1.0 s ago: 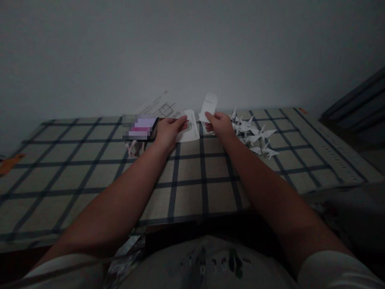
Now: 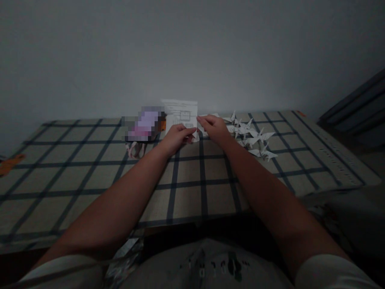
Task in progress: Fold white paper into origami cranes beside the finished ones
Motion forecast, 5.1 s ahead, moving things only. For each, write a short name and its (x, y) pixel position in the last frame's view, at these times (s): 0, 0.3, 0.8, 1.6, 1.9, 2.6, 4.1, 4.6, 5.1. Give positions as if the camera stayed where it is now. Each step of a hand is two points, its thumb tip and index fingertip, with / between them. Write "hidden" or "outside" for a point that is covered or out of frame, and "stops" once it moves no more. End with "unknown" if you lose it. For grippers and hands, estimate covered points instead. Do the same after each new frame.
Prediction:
white printed square paper sheet: (182, 114) (195, 113) (190, 115) (194, 117) (194, 122) (193, 123) (192, 138) stops
left hand: (197, 130)/(195, 133) (193, 124)/(191, 125) (196, 124)/(192, 128) (183, 118)/(184, 118) (185, 121)/(185, 118) (182, 115)/(183, 114) (193, 122)/(190, 126) (193, 121)/(190, 127) (192, 123)/(186, 130)
right hand: (197, 118)/(197, 126) (201, 118)/(204, 124) (192, 129)/(199, 132) (203, 120)/(202, 115) (205, 120)/(203, 116) (209, 125)/(200, 125) (194, 121)/(200, 126) stops

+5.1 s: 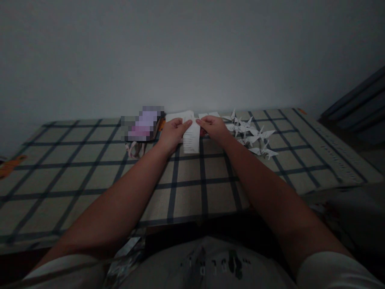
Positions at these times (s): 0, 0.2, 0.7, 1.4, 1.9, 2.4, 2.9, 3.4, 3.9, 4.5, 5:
white printed square paper sheet: (192, 136) (191, 137) (190, 135) (190, 131) (192, 126) (193, 122) (192, 120) (191, 117) (194, 113) (197, 109) (192, 115)
left hand: (192, 122)/(186, 129) (191, 120)/(186, 128) (184, 115)/(184, 126) (188, 118)/(187, 128) (189, 119)/(189, 129) (189, 120)/(190, 129) (193, 120)/(193, 129) (192, 119)/(193, 127) (192, 119)/(193, 126) (193, 121)/(195, 118) (188, 116)/(186, 111)
right hand: (193, 119)/(198, 127) (194, 118)/(198, 126) (194, 124)/(197, 129) (193, 123)/(196, 127) (194, 120)/(198, 124) (194, 119)/(198, 125) (196, 120)/(199, 124) (196, 120)/(199, 127) (197, 118)/(202, 122) (198, 115)/(205, 120) (196, 121)/(202, 124)

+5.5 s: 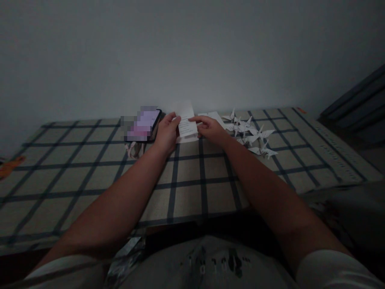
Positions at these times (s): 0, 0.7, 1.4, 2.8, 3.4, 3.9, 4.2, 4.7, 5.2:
white printed square paper sheet: (187, 120) (189, 121) (192, 118) (198, 127) (196, 117) (188, 117) (189, 119) (187, 116) (190, 118)
left hand: (182, 117)/(180, 116) (187, 122)/(185, 113) (187, 121)/(187, 117) (193, 127)/(189, 129) (191, 122)/(187, 126) (191, 121)/(187, 129) (195, 125)/(191, 130) (195, 123)/(190, 129) (194, 125)/(192, 131)
right hand: (195, 128)/(189, 120) (196, 132)/(190, 128) (194, 120)/(201, 127) (197, 117)/(198, 123) (193, 121)/(202, 128) (193, 119)/(196, 126) (196, 116)/(198, 125) (197, 119)/(196, 119) (197, 120)/(197, 119)

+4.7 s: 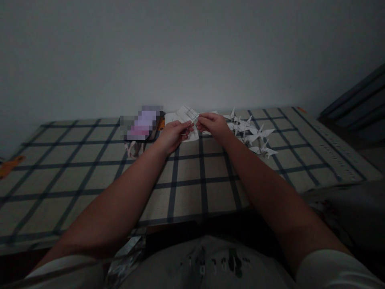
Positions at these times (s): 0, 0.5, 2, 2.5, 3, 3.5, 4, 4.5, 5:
white printed square paper sheet: (187, 116) (190, 117) (193, 124) (195, 124) (194, 123) (196, 123) (194, 120) (196, 117) (197, 118)
left hand: (195, 122)/(190, 128) (194, 124)/(192, 130) (195, 125)/(194, 128) (196, 127)/(194, 131) (197, 125)/(193, 131) (196, 127)/(192, 131) (191, 119)/(192, 125) (189, 117)/(190, 123) (190, 121)/(191, 123)
right hand: (197, 118)/(196, 118) (197, 119)/(197, 118) (195, 116)/(200, 124) (199, 111)/(205, 125) (198, 118)/(200, 124) (198, 117)/(200, 120) (199, 114)/(202, 115) (202, 111)/(205, 112) (203, 109)/(205, 112)

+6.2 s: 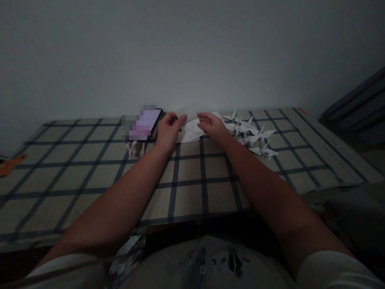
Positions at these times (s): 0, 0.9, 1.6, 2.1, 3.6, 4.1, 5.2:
white printed square paper sheet: (191, 125) (194, 121) (191, 117) (192, 123) (194, 119) (193, 119) (192, 115)
left hand: (186, 116)/(182, 119) (190, 121)/(190, 119) (190, 119)/(186, 122) (192, 124)/(187, 118) (195, 125)/(188, 134) (195, 128)/(188, 133) (193, 124)/(190, 128)
right hand: (197, 125)/(196, 116) (200, 117)/(200, 117) (196, 117)/(199, 118) (196, 118)/(197, 115) (193, 121)/(196, 124) stops

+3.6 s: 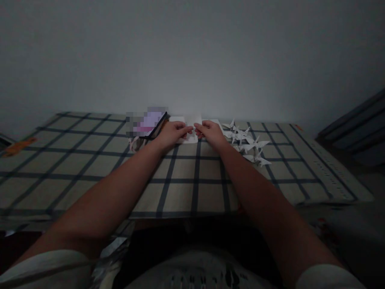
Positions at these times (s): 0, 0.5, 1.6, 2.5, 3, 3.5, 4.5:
white printed square paper sheet: (194, 123) (193, 122) (193, 119) (193, 119) (192, 119) (192, 114) (191, 124)
left hand: (194, 128)/(187, 136) (194, 131)/(187, 135) (193, 127)/(190, 131) (191, 126)/(189, 130) (189, 120)/(188, 128) (187, 117)/(188, 126) (188, 121)/(185, 118)

